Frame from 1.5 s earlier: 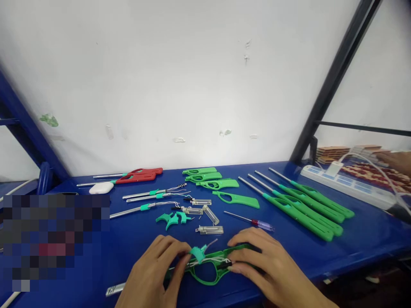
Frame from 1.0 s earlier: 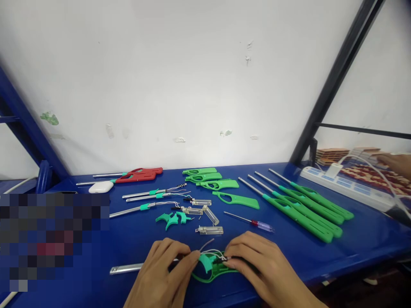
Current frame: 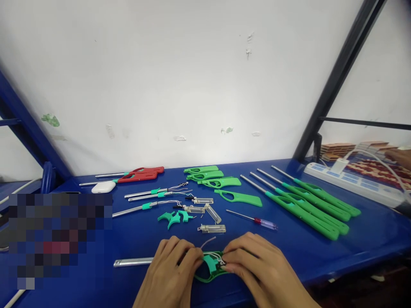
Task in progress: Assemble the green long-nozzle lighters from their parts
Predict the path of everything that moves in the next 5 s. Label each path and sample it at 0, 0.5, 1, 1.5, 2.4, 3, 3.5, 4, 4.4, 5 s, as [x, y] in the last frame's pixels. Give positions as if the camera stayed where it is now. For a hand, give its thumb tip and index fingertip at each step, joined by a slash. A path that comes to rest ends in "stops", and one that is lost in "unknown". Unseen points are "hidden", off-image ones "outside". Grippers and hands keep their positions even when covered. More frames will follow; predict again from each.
metal nozzle tube with teal collar: [145, 262] [146, 259] [148, 253] [147, 265] [148, 266] [149, 265] [135, 271] [119, 279] stops
left hand: [190, 255]/[203, 262] [191, 255]/[204, 263] [183, 259]/[205, 257] [179, 262]/[203, 257] [197, 265]/[207, 257] [200, 267]/[208, 263] unknown
right hand: [228, 260]/[223, 267] [229, 263]/[228, 270] [225, 268]/[224, 272] [226, 267]/[223, 271] [227, 267]/[221, 272] [226, 266]/[220, 269] [227, 266]/[222, 269] [228, 265]/[225, 260] [226, 266]/[221, 255] [227, 266]/[222, 262]

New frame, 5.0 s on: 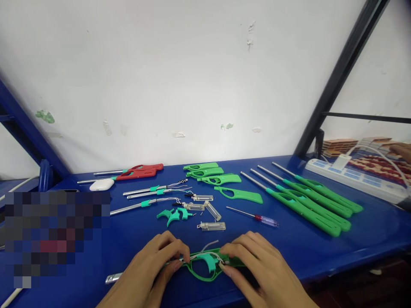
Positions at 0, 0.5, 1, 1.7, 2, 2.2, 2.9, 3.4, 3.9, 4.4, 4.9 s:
metal nozzle tube with teal collar: [116, 277] [116, 281] [126, 278] [177, 270] stops
clear gas tank: [213, 226] [213, 226] [213, 226] [207, 214] [217, 200] [218, 201] [218, 201] [219, 198] [219, 202] [217, 211] [217, 211]
left hand: [181, 253]/[190, 266] [178, 253]/[184, 269] [192, 265]/[201, 246] [170, 217]/[180, 213] [186, 216]/[194, 213] [179, 218]/[194, 213] [177, 216]/[187, 220] [158, 205]/[165, 209] [177, 210]/[185, 208] [199, 213]/[204, 218] [198, 210]/[205, 216]
right hand: [227, 264]/[221, 259] [225, 263]/[221, 263] [225, 258]/[216, 239] [211, 216]/[212, 216] [217, 201]/[214, 200] [219, 202]/[216, 203] [219, 201]/[218, 204] [221, 201]/[217, 197] [220, 202]/[216, 210] [213, 217]/[213, 215] [213, 218]/[210, 216]

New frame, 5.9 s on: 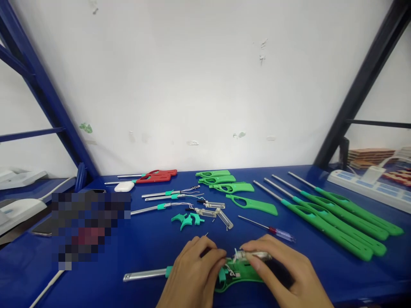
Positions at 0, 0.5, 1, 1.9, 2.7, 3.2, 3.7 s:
green lighter base shell: [235, 274] [239, 273] [239, 274] [239, 274] [240, 276] [240, 277] [241, 280]
clear gas tank: [253, 255] [247, 258] [246, 257] [246, 257] [245, 260] stops
left hand: [215, 257]/[229, 255] [216, 256]/[230, 255] [216, 256]/[229, 256] [216, 256]/[228, 257] [212, 263]/[228, 261] [212, 266]/[229, 262] [213, 266]/[229, 267]
right hand: [248, 256]/[243, 256] [247, 259]/[237, 253] [247, 258]/[238, 253] [247, 259]/[238, 254] [248, 260]/[234, 254] [247, 261]/[234, 259] [247, 263]/[235, 262]

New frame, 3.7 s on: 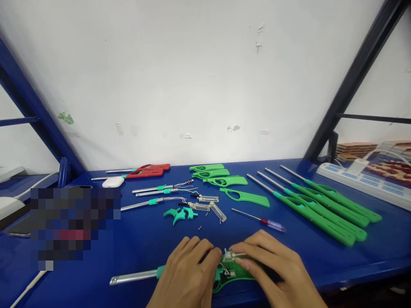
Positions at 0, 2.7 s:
right hand: [240, 255]/[227, 255] [240, 261]/[229, 264]

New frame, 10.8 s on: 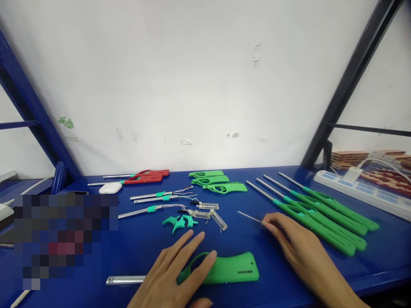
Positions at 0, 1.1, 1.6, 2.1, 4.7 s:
screwdriver with red and purple handle: [265, 223] [233, 227] [253, 254] [252, 258] [266, 236]
right hand: [267, 224]/[265, 230] [223, 227]/[226, 235] [241, 249]/[247, 267] [243, 253]/[246, 270] [256, 205]/[268, 236]

